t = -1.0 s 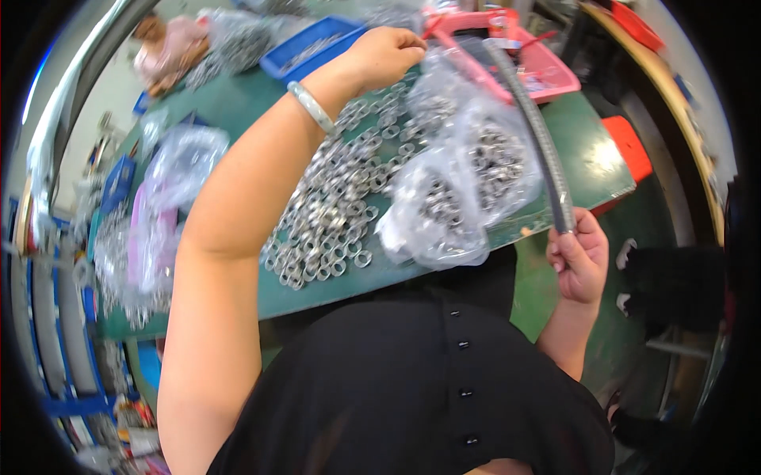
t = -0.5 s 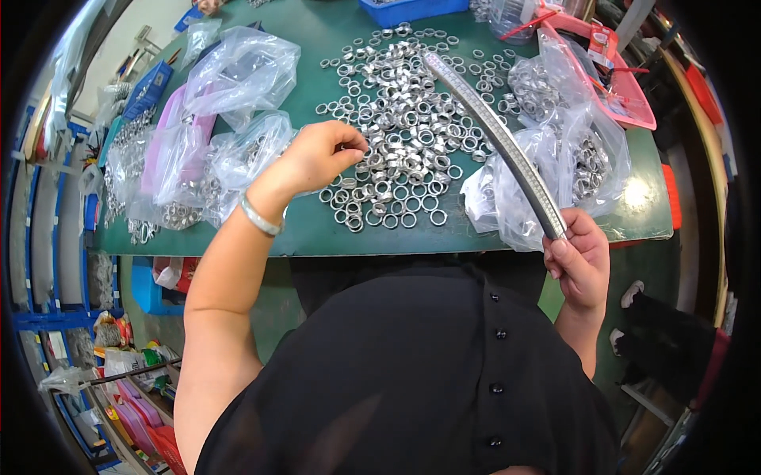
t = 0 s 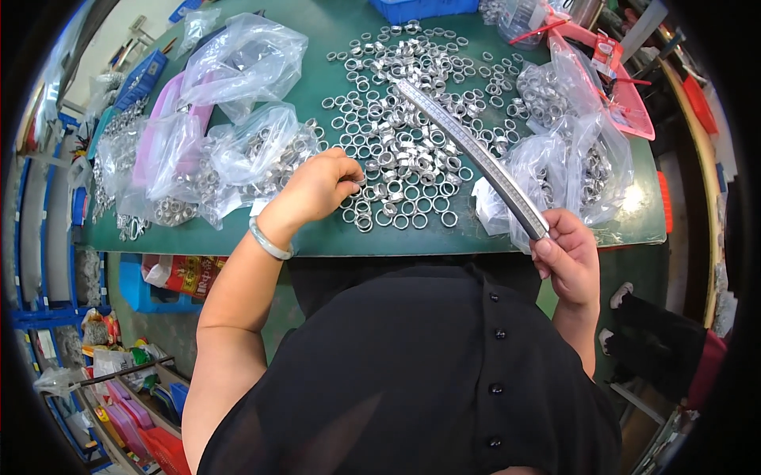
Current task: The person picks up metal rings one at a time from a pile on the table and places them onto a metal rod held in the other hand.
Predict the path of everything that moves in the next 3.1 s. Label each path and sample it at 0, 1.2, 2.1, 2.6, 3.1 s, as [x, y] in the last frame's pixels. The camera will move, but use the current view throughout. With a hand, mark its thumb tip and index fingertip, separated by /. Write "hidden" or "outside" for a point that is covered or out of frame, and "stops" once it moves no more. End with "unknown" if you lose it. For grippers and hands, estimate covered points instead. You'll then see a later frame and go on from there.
tapered metal rod: [478, 154] [454, 176] [461, 174] [436, 166] [433, 171]
silver metal ring: hidden [406, 116] [378, 111] [439, 167] [437, 174]
left hand: [353, 187]/[357, 177] [387, 116]/[402, 116] [379, 125]/[373, 93] [433, 186]/[441, 151] [431, 197]/[441, 162]
right hand: [541, 241]/[534, 226] [517, 243]/[514, 229] [529, 245]/[523, 230] [499, 238]/[496, 227] [497, 243]/[493, 227]

